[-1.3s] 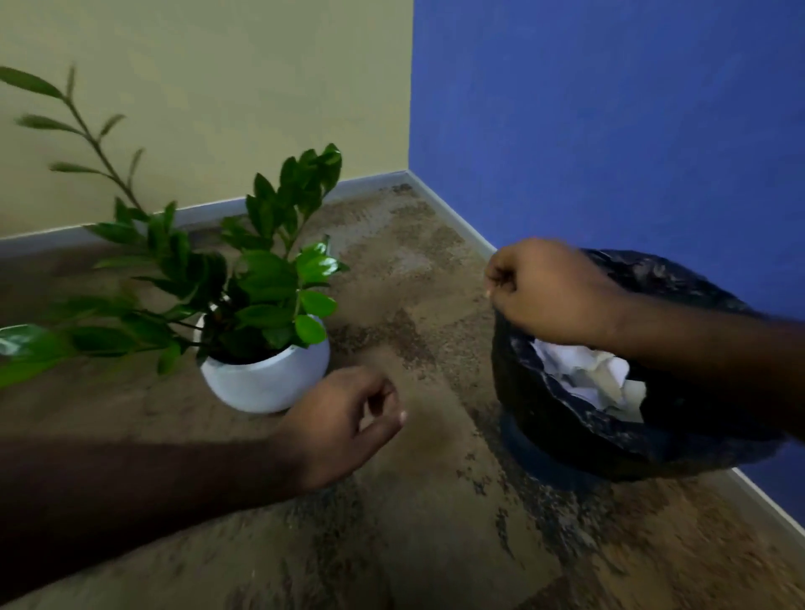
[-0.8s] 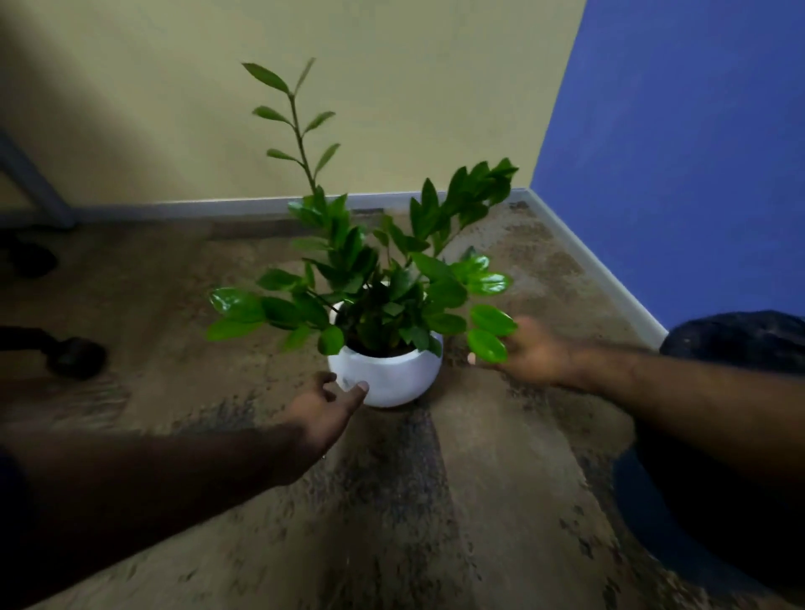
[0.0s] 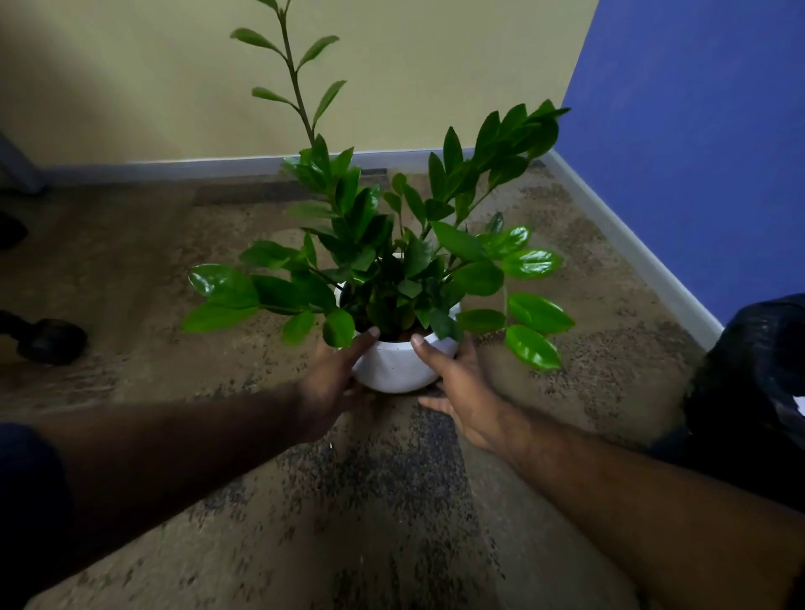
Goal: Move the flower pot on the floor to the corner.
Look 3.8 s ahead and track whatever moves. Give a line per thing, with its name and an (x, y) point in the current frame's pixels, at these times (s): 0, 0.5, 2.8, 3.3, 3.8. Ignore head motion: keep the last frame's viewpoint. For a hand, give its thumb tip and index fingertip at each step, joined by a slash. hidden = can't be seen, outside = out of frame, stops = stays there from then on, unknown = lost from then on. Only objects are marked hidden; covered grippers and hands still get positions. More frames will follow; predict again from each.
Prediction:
green plant in white pot: (398, 335) (398, 331) hidden hidden (534, 101)
left hand: (383, 323)/(365, 311) (385, 332)/(380, 319) unknown

